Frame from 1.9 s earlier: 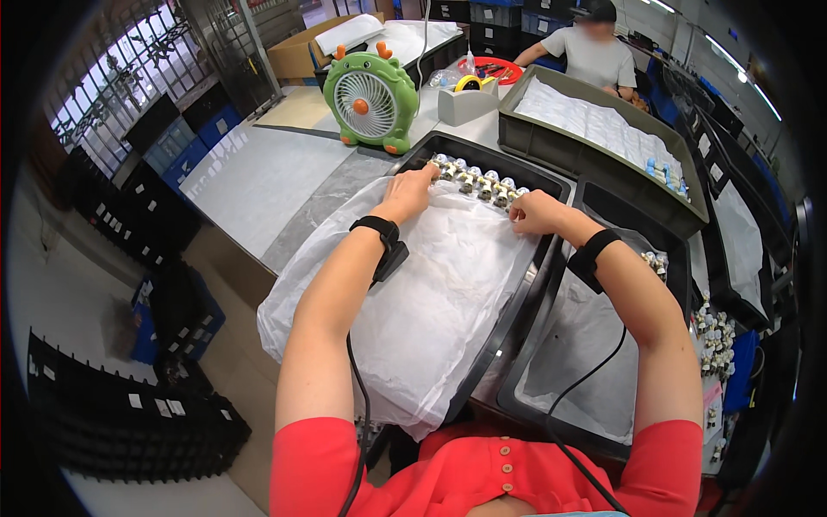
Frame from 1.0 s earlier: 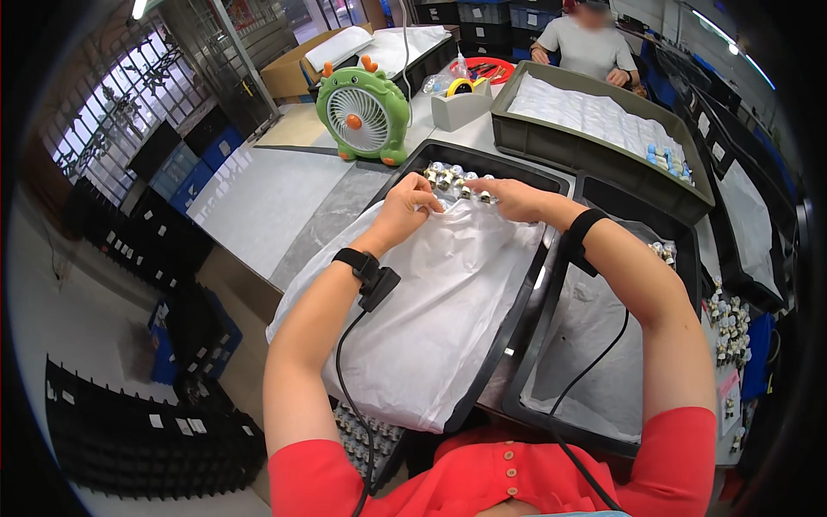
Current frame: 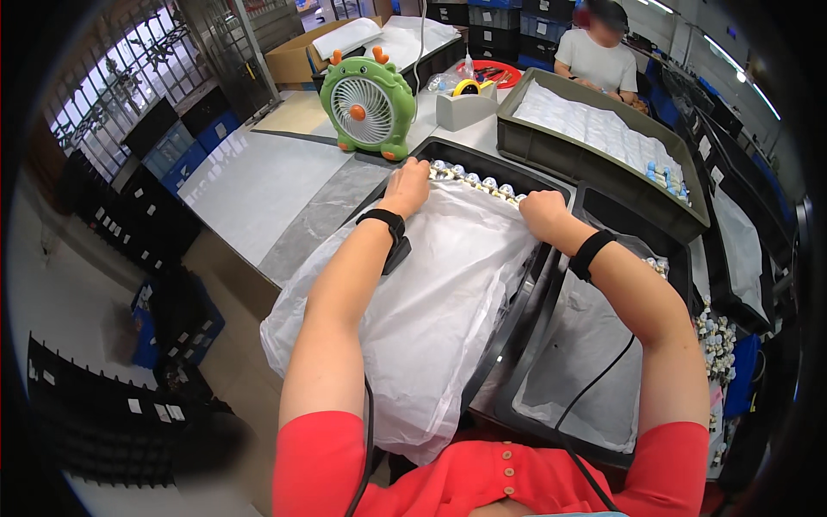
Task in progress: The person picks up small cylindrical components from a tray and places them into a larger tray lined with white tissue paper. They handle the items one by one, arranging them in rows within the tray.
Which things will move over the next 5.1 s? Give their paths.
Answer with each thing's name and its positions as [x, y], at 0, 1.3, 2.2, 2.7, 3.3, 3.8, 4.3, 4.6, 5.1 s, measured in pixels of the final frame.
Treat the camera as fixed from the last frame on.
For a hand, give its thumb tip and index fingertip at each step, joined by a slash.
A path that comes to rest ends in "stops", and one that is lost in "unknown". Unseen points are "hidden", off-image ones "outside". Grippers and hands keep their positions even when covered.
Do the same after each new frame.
white tissue paper sheet: [413, 304] [422, 309] [415, 315] [429, 286] stops
small blue-haired figurine: [649, 262] hidden hidden [638, 266] [640, 248] [576, 272] [579, 276] stops
left hand: [425, 183]/[424, 174] [451, 215]/[453, 202] [455, 212]/[449, 185] [624, 312]/[625, 297] [589, 296]/[585, 280] [574, 270]/[573, 245] [579, 280]/[579, 247] [583, 278]/[588, 252] [569, 267]/[578, 249]
right hand: [537, 218]/[533, 217] [538, 230]/[525, 229] [588, 206]/[578, 192] [634, 255]/[637, 240] [633, 264]/[638, 228] [568, 297]/[592, 233] [568, 304]/[600, 236] [565, 311]/[602, 237] [566, 312]/[599, 234]

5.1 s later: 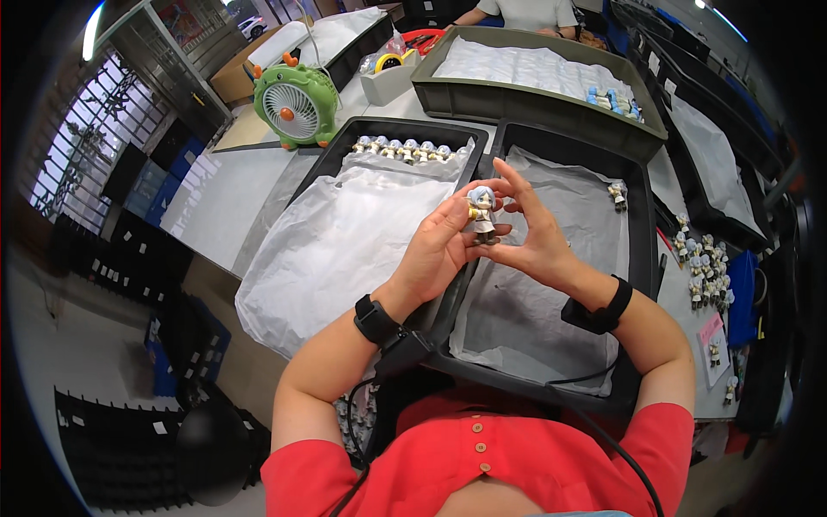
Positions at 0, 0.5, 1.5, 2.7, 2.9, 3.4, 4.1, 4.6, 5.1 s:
small blue-haired figurine: [482, 213] [477, 225] [485, 223] hidden hidden hidden [345, 173] stops
small blue-haired figurine: [618, 194] [618, 194] [618, 194] [618, 194] [618, 194] [618, 194] [618, 194] [568, 196] [500, 202]
left hand: [466, 202]/[486, 184] [486, 220]/[490, 206] [465, 201]/[498, 198] [348, 166]/[347, 162] [350, 165]/[350, 160] [346, 169]/[347, 164] [433, 189]/[448, 175] [504, 220]/[511, 214] [487, 216]/[483, 181]
right hand: [485, 250]/[498, 162] [485, 251]/[478, 194] [482, 265]/[499, 169] [506, 216]/[502, 186] [505, 217]/[499, 188] [504, 216]/[498, 196] [566, 186]/[563, 174] [614, 185]/[618, 167] [515, 206]/[509, 181]

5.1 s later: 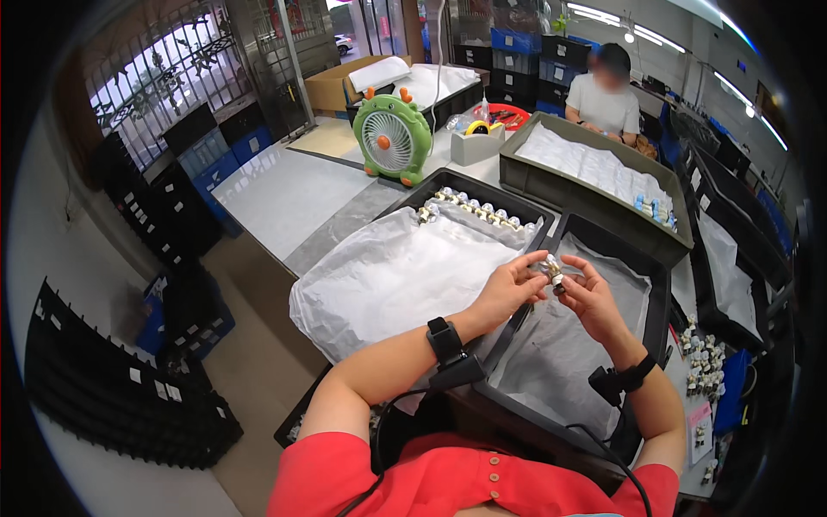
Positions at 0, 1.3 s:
left hand: [544, 280]/[544, 252] [545, 299]/[545, 259]
right hand: [565, 278]/[563, 258] [546, 297]/[546, 264]

